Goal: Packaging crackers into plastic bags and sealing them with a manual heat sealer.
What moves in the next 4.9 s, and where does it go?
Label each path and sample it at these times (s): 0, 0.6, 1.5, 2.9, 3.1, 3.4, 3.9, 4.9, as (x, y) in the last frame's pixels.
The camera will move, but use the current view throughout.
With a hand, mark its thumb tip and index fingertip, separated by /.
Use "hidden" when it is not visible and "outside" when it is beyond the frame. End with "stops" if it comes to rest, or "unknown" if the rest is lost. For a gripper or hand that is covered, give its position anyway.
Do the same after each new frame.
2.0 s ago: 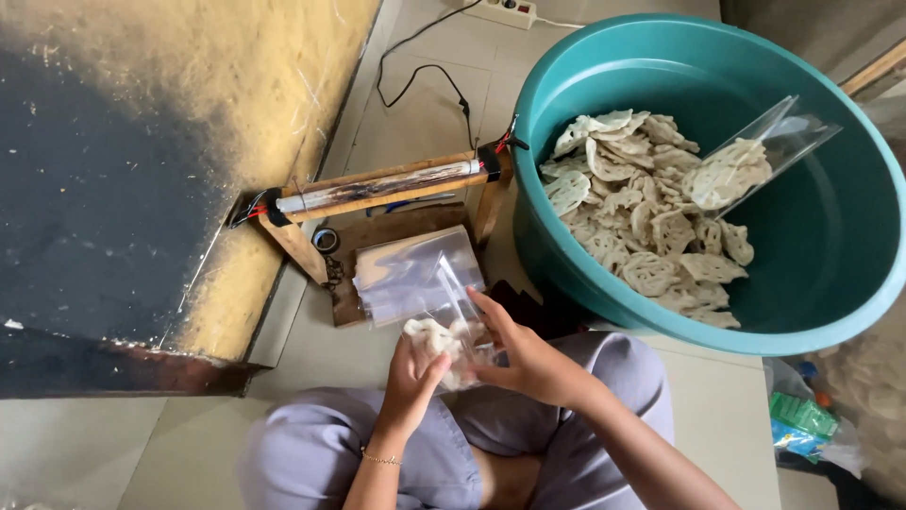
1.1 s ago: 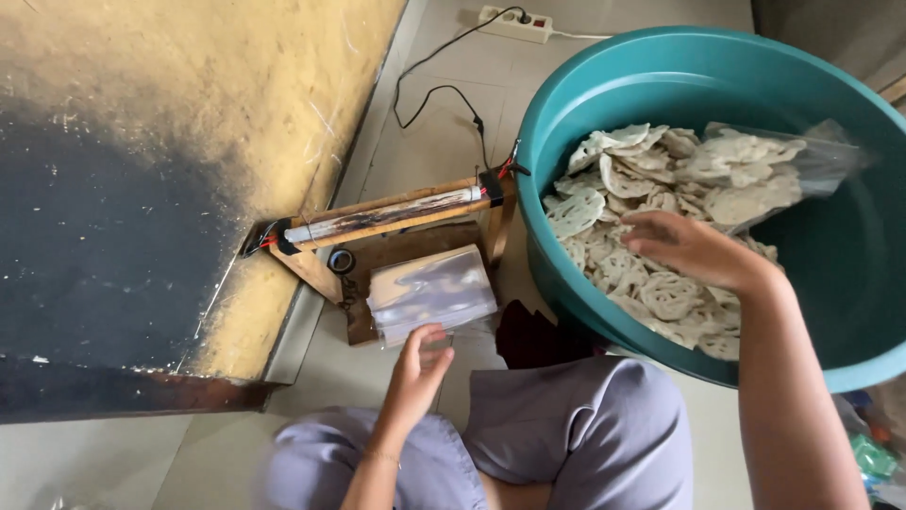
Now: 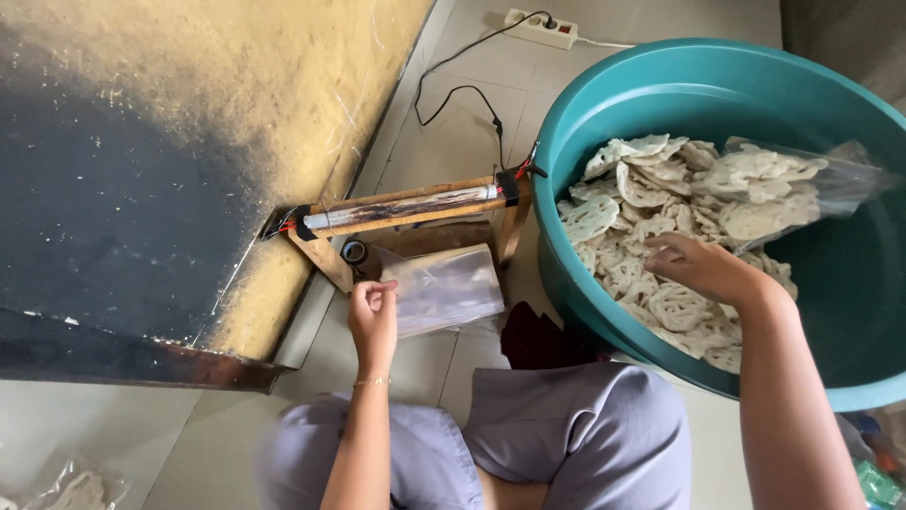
clear plastic bag: (432, 283) (475, 341) (470, 331) (464, 339) (459, 343) (456, 342) (438, 347) (479, 358)
white lacy cracker: (589, 218) (589, 218) (589, 218) (587, 223) (574, 204) (626, 175) (484, 372) (496, 363)
left hand: (388, 293)/(387, 291) (422, 356)/(408, 342) (480, 378)/(478, 363) (445, 344)/(442, 337) (445, 346)/(447, 335) (444, 340)/(446, 328) (442, 352)/(437, 335) (466, 373)/(474, 363)
right hand: (652, 267)/(650, 249) (683, 236)/(679, 204) (494, 374)/(493, 372) (602, 217)/(606, 227) (586, 194)/(582, 207) (668, 182)/(706, 142) (496, 407)/(507, 395) (523, 385)/(528, 373)

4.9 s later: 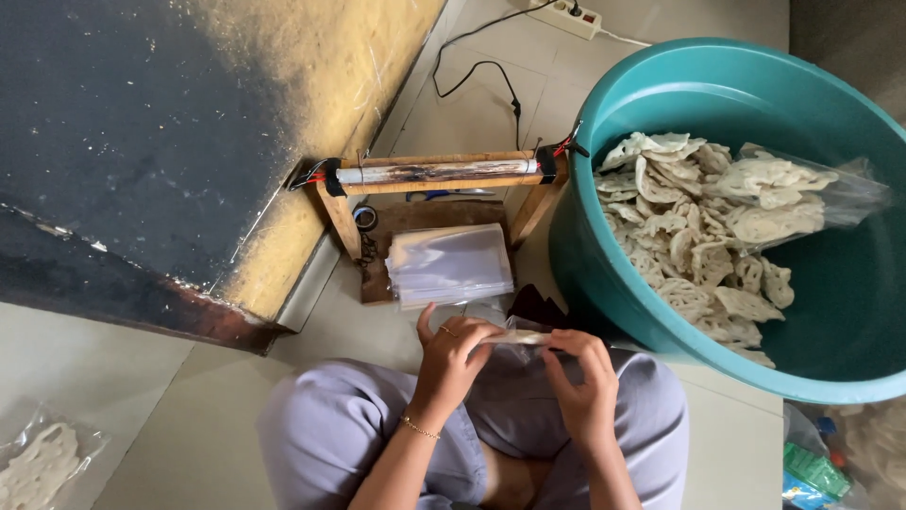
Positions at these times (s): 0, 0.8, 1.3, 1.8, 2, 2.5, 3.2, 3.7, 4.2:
clear plastic bag: (503, 329) (509, 324) (515, 330) (516, 323) (508, 320) (516, 316) (510, 309) (515, 309) (535, 328)
white lacy cracker: (515, 337) (498, 328) (499, 333) (501, 325) (501, 329) (507, 335) (503, 328) (508, 327) (522, 345)
white lacy cracker: hidden hidden hidden hidden hidden (674, 221) (669, 225) (660, 229) (597, 260)
left hand: (486, 343)/(498, 334) (494, 335)/(504, 324) (477, 349)/(496, 320) (494, 349)/(497, 312) (495, 342)/(486, 327) (504, 346)/(499, 327) (502, 342)/(494, 322) (506, 341)/(498, 318) (514, 362)/(502, 342)
right hand: (545, 360)/(552, 347) (566, 337)/(546, 344) (508, 367)/(508, 347) (566, 322)/(555, 303) (616, 260)/(600, 249) (687, 250)/(678, 244) (684, 259)/(677, 253) (663, 211)/(663, 204) (612, 260)/(645, 241)

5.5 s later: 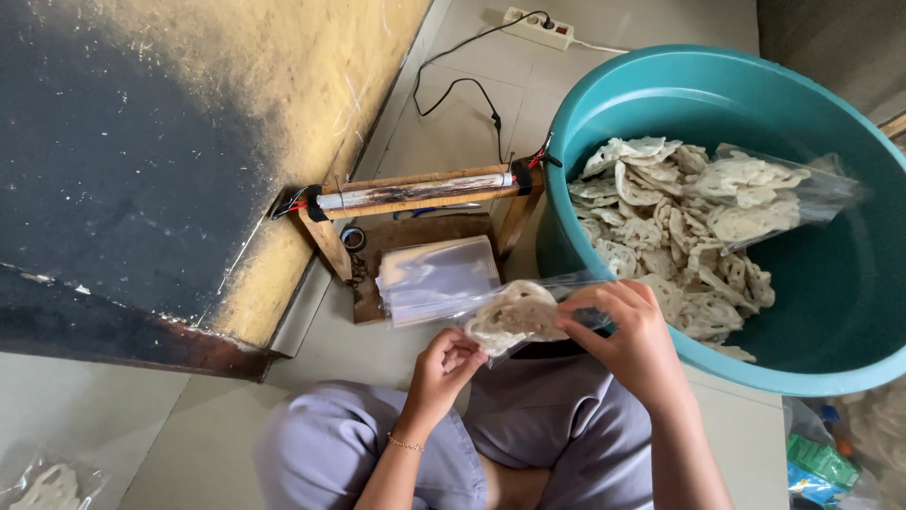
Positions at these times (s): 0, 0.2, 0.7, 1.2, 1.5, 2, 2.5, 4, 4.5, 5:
clear plastic bag: (524, 315) (524, 316) (517, 325) (490, 321) (486, 316) (489, 314) (490, 308) (493, 326) stops
white lacy cracker: (493, 331) (493, 333) (485, 338) (457, 329) hidden hidden hidden hidden hidden hidden
white lacy cracker: (521, 310) (524, 312) (511, 321) (484, 319) (478, 316) (479, 316) (476, 313) hidden hidden hidden
left hand: (483, 359)/(475, 346) (476, 355)/(469, 349) (471, 355)/(464, 343) (453, 337)/(445, 318) (480, 347)/(396, 310) (472, 342)/(459, 300) (476, 336)/(452, 304) (481, 353)/(469, 317) stops
right hand: (558, 328)/(568, 312) (564, 326)/(572, 315) (537, 349)/(534, 341) (526, 356)/(527, 322) (525, 310)/(531, 306) (517, 305)/(516, 275) (636, 244)/(631, 209) (529, 314)/(516, 295) (528, 331)/(521, 320) (524, 340)/(510, 328)

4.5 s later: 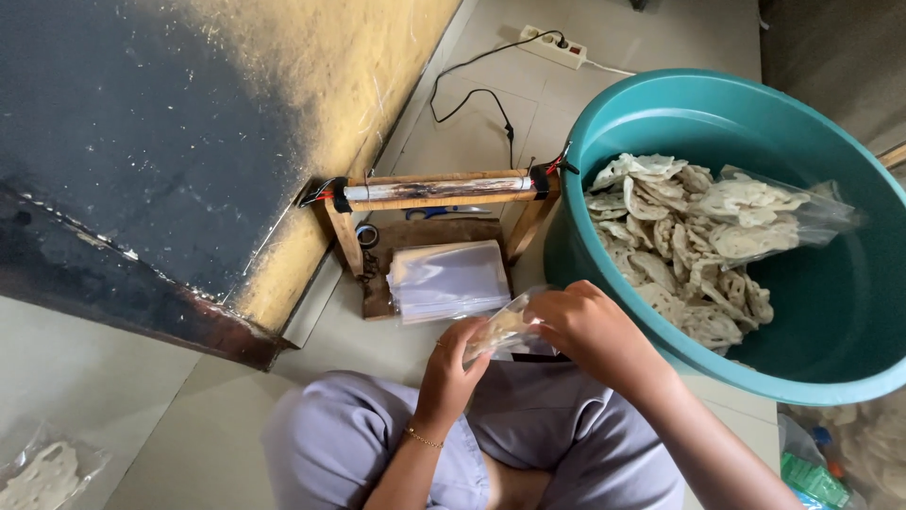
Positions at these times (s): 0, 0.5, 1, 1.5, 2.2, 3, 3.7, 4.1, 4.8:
clear plastic bag: (503, 330) (499, 331) (501, 339) (502, 343) (762, 172) (673, 222) (672, 241) (730, 212) (764, 286)
clear plastic bag: hidden hidden hidden hidden hidden (443, 280) (420, 265) (468, 306) (479, 323)
white lacy cracker: (503, 326) (495, 332) (496, 339) (502, 349) (744, 176) hidden hidden hidden hidden
left hand: (490, 352)/(482, 321) (488, 355)/(482, 320) (497, 357)/(489, 320) (501, 349)/(458, 296) (465, 328)/(449, 297) (407, 292)/(390, 285) (410, 260)/(394, 258) (443, 286)/(445, 287) (476, 304)/(477, 303)
right hand: (540, 330)/(533, 318) (534, 339)/(521, 327) (526, 338)/(518, 327) (513, 333)/(516, 329) (874, 133)/(903, 110) (616, 260)/(612, 251) (670, 268)/(702, 238) (785, 232)/(778, 221) (637, 326)/(630, 261)

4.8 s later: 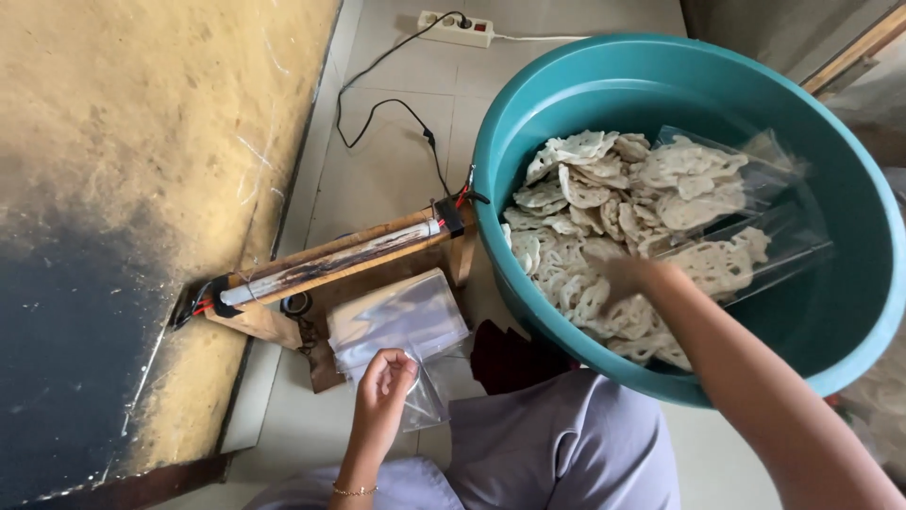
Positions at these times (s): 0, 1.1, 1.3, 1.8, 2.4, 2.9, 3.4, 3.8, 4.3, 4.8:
clear plastic bag: (422, 390) (412, 400) (408, 394) (415, 368) (441, 380) (493, 351) (479, 335) (482, 345) (483, 359) (452, 371)
white lacy cracker: hidden (453, 401) (441, 382) (427, 373) (428, 397) (482, 370) (471, 355) (473, 365) (458, 383) hidden
white lacy cracker: hidden hidden hidden hidden hidden hidden hidden (585, 206) (479, 375) (444, 389)
left hand: (414, 370)/(416, 366) (424, 409)/(418, 378) (430, 417)/(421, 386) (458, 445)/(449, 393) (429, 410)/(421, 380) (456, 408)/(453, 378) (449, 397)/(444, 368) (449, 407)/(445, 378) (446, 421)/(438, 389) (454, 435)/(439, 389)
right hand: (605, 325)/(584, 251) (456, 397)/(463, 365) (452, 407)/(451, 372) (465, 403)/(447, 363) (439, 417)/(422, 403) (513, 307)/(502, 307) (563, 231)/(551, 209) (631, 182)/(659, 154) (515, 341)/(511, 321) (472, 369)/(502, 380)

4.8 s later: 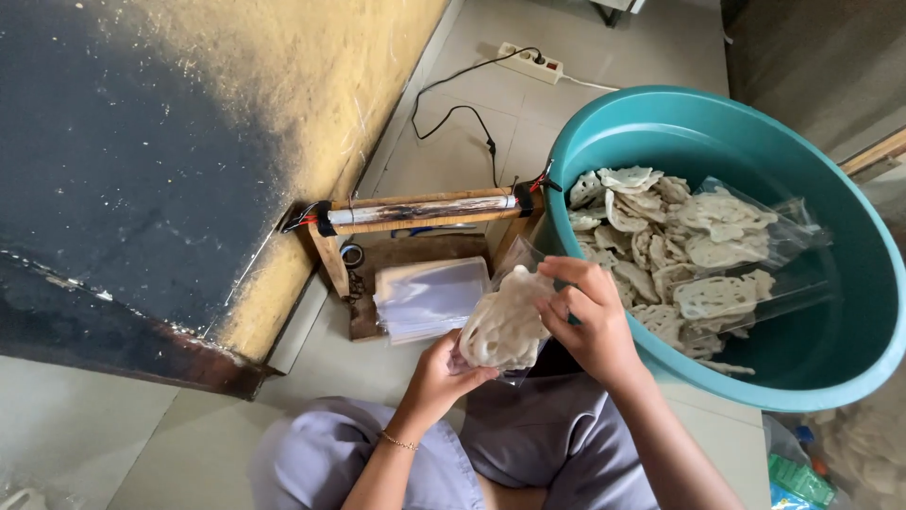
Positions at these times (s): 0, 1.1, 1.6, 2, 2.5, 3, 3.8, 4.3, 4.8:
clear plastic bag: (510, 315) (506, 341) (488, 347) (494, 357) (495, 347) (483, 342) (461, 331) (445, 272) (432, 264)
white lacy cracker: (510, 319) (502, 353) (491, 350) (494, 366) (489, 353) (480, 348) (456, 340) (444, 285) (433, 274)
left hand: (492, 377)/(484, 338) (498, 386)/(481, 329) (465, 356)/(466, 325) (472, 348)/(470, 334) (450, 345)/(450, 340) (446, 347)/(447, 328) (423, 315)/(433, 307) (407, 228)/(388, 234) (392, 218)/(366, 240)
right hand: (535, 308)/(563, 317) (549, 353)/(544, 318) (524, 346)/(521, 341) (526, 355)/(526, 347) (550, 341)/(550, 337) (527, 342)/(523, 323) (506, 310)/(510, 312) (496, 229)/(494, 233) (481, 211)/(479, 216)

